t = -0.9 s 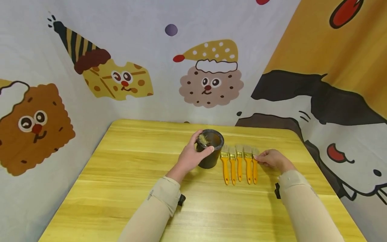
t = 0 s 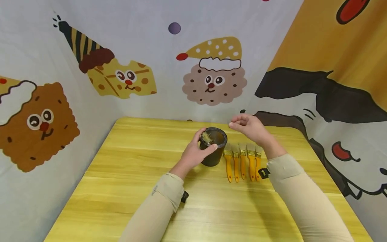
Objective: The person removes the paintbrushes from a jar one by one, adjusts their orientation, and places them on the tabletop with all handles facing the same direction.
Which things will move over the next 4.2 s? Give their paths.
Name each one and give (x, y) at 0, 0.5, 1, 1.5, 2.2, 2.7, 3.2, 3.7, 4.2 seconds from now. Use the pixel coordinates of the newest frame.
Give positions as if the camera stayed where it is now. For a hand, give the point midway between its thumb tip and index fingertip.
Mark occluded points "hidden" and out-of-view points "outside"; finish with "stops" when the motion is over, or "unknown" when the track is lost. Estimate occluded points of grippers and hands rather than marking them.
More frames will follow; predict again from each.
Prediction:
orange-handled paintbrush: (208, 139) (206, 138) (217, 133) (232, 113) (271, 163) (265, 166) stops
right hand: (231, 125) (209, 140) (212, 137) (237, 109) (274, 155) (268, 159) stops

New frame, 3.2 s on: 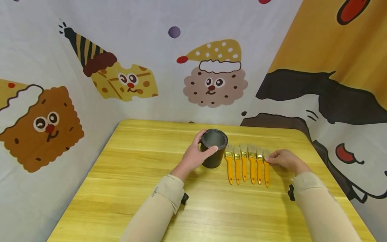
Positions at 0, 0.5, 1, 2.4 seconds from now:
left hand: (212, 138) (213, 138) (213, 138) (189, 146)

